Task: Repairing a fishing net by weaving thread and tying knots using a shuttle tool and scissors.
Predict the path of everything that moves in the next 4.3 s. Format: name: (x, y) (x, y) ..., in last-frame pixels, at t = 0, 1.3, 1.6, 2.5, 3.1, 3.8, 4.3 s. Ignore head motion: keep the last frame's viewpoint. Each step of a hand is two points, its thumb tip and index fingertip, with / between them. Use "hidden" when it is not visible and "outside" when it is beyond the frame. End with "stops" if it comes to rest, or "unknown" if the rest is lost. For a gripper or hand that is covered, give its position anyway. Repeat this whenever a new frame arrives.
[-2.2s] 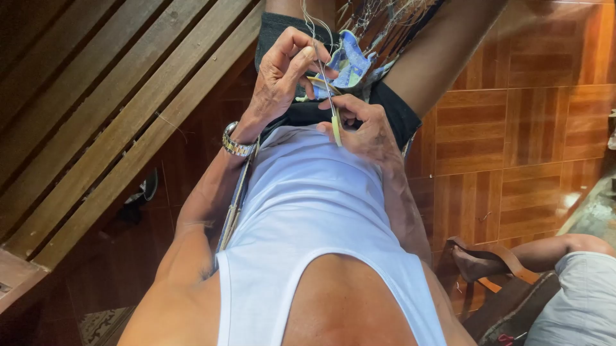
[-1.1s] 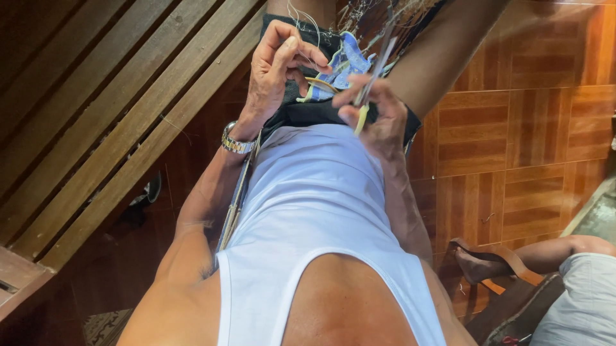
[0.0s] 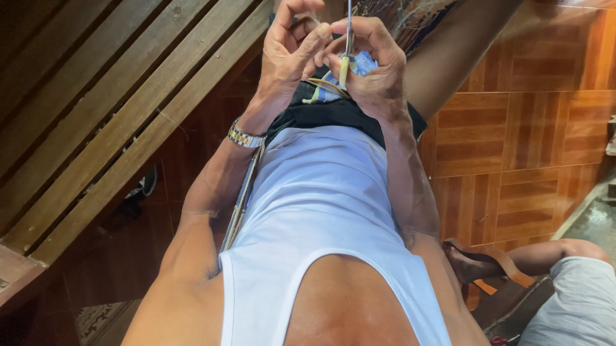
yellow-handled scissors: (347, 48) (351, 90) (329, 98) (321, 99) (331, 94) (327, 98) (329, 102)
fishing net: (371, 12) (354, 11) (352, 14) (357, 9) (361, 8) stops
left hand: (327, 29)/(319, 9) (289, 34)/(299, 31) (286, 35)/(293, 30) (291, 40)/(304, 38) (295, 43)/(307, 40) (302, 49)/(310, 35) (306, 51)/(308, 51)
right hand: (322, 54)/(334, 30) (332, 112)/(342, 82) (321, 121)/(330, 92) (314, 126)/(316, 102) (319, 119)/(323, 99) (315, 125)/(319, 104) (319, 128)/(323, 106)

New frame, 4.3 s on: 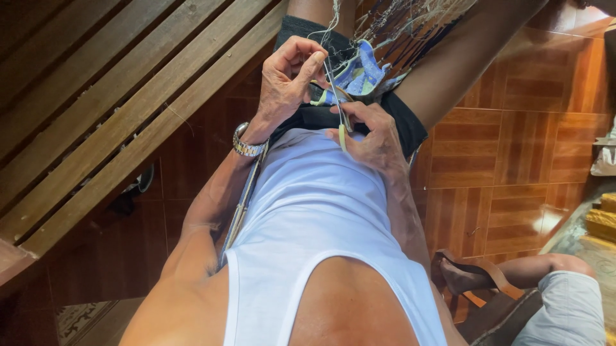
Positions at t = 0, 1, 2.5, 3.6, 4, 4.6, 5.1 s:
yellow-handled scissors: (339, 108) (341, 100) (340, 98) (341, 85) (339, 84) (383, 80) (368, 93)
fishing net: (380, 19) (386, 18) (382, 18) (379, 10) (379, 10) (380, 4) (385, 8)
left hand: (321, 57)/(323, 58) (324, 62)/(323, 69) (323, 67)/(327, 78) (317, 69)/(323, 69) (318, 69)/(318, 79) (306, 57)/(304, 55) (317, 54)/(309, 26)
right hand: (327, 133)/(333, 112) (331, 123)/(336, 98) (329, 117)/(337, 91) (335, 100)/(343, 77) (335, 101)/(344, 80) (356, 90)/(377, 62) (349, 114)/(351, 94)

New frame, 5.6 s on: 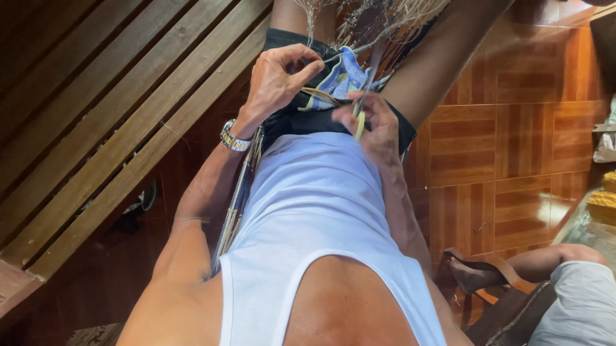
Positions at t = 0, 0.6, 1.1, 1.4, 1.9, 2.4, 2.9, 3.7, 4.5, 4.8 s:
yellow-handled scissors: (364, 98) (390, 55) (401, 62) (398, 63) (402, 65) (400, 66) (404, 68) (390, 69) (347, 112) (342, 108)
fishing net: (364, 19) (361, 21) (362, 30) (363, 31) (364, 33) (366, 35) (366, 35) (353, 34) (327, 36) (333, 34)
left hand: (321, 63)/(318, 70) (329, 64)/(323, 77) (328, 70)/(325, 75) (336, 71)/(330, 80) (329, 70)/(319, 77) (337, 91)/(330, 97) (338, 92)/(330, 98) (327, 61)/(326, 69) (309, 62)/(309, 64) (314, 66)/(311, 71)
right hand: (342, 115)/(348, 99) (360, 57)/(380, 50) (371, 61)/(392, 56) (367, 65)/(387, 58) (373, 66)/(392, 59) (370, 68)/(390, 60) (375, 68)/(394, 63) (361, 74)/(378, 66) (368, 128)/(332, 138) (361, 122)/(327, 136)

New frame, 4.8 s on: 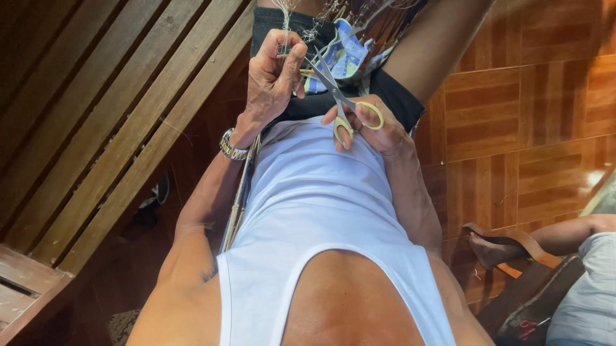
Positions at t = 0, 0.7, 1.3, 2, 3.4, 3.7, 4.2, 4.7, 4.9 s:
yellow-handled scissors: (337, 93) (336, 98) (339, 93) (348, 95) (343, 94) (351, 95) (368, 89) (381, 48) (411, 37)
fishing net: (320, 12) (314, 12) (321, 12) (322, 10) (323, 18) (322, 18) (326, 13) outside outside
left hand: (301, 50)/(300, 55) (294, 48)/(293, 52) (300, 58)/(297, 61) (301, 55)/(308, 61) (316, 77)/(323, 80) (314, 74)/(322, 79) (302, 60)/(315, 65) (275, 58)/(302, 65) (279, 61)/(306, 71)
right hand: (357, 107)/(325, 123) (338, 127)/(330, 126) (355, 107)/(327, 121) (337, 114)/(352, 86) (339, 106)/(349, 89) (345, 102)/(353, 92) (349, 104)/(365, 87) (364, 80)/(366, 50) (398, 64)/(387, 37)

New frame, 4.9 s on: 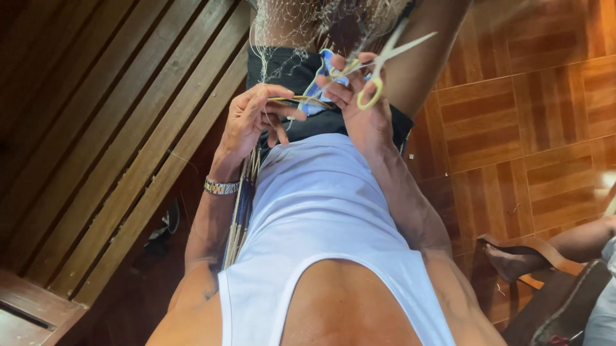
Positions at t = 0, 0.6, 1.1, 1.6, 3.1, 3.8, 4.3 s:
yellow-handled scissors: (379, 61) (393, 76) (372, 82) (331, 98) (363, 48) (361, 52) (356, 51)
fishing net: (318, 19) (312, 11) outside outside (327, 13) (309, 19) (304, 18)
left hand: (264, 92)/(291, 97) (217, 46)/(230, 37) (207, 63)/(223, 56) (207, 70)/(224, 65) (301, 59)/(304, 59) (270, 66)/(272, 69) (265, 67)/(267, 70)
right hand: (370, 85)/(359, 62) (380, 87)/(381, 67) (350, 104)/(356, 74) (330, 121)/(323, 103) (330, 58)/(356, 48) (330, 61)/(353, 51) (326, 65)/(347, 54)

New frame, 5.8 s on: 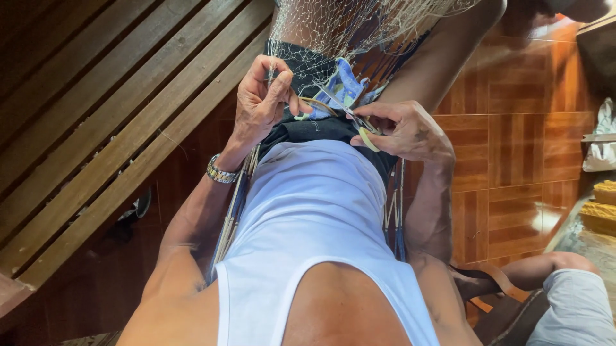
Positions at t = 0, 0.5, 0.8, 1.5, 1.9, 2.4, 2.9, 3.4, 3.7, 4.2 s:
yellow-handled scissors: (350, 114) (346, 125) (334, 116) (343, 120) (339, 112) (342, 88) (369, 95) (311, 87) (363, 89) (318, 99)
fishing net: (335, 29) (332, 27) (334, 27) (331, 25) (331, 14) (332, 14) (326, 18) (337, 22) (322, 21) (334, 29)
left hand: (288, 77)/(289, 79) (291, 81)/(290, 83) (295, 84)/(291, 89) (265, 70)/(282, 71) (246, 65)/(267, 60) (242, 66)/(261, 62) (243, 68)/(260, 61) (262, 78)/(282, 74) (251, 72)/(270, 69) (268, 82)/(288, 80)
right hand: (353, 145)/(352, 114) (345, 152)/(339, 125) (329, 142)/(325, 117) (339, 144)/(334, 124) (316, 125)/(333, 100) (316, 95)/(333, 86) (340, 100)/(358, 93) (283, 106)/(296, 79) (331, 98)/(348, 86) (297, 112)/(310, 95)

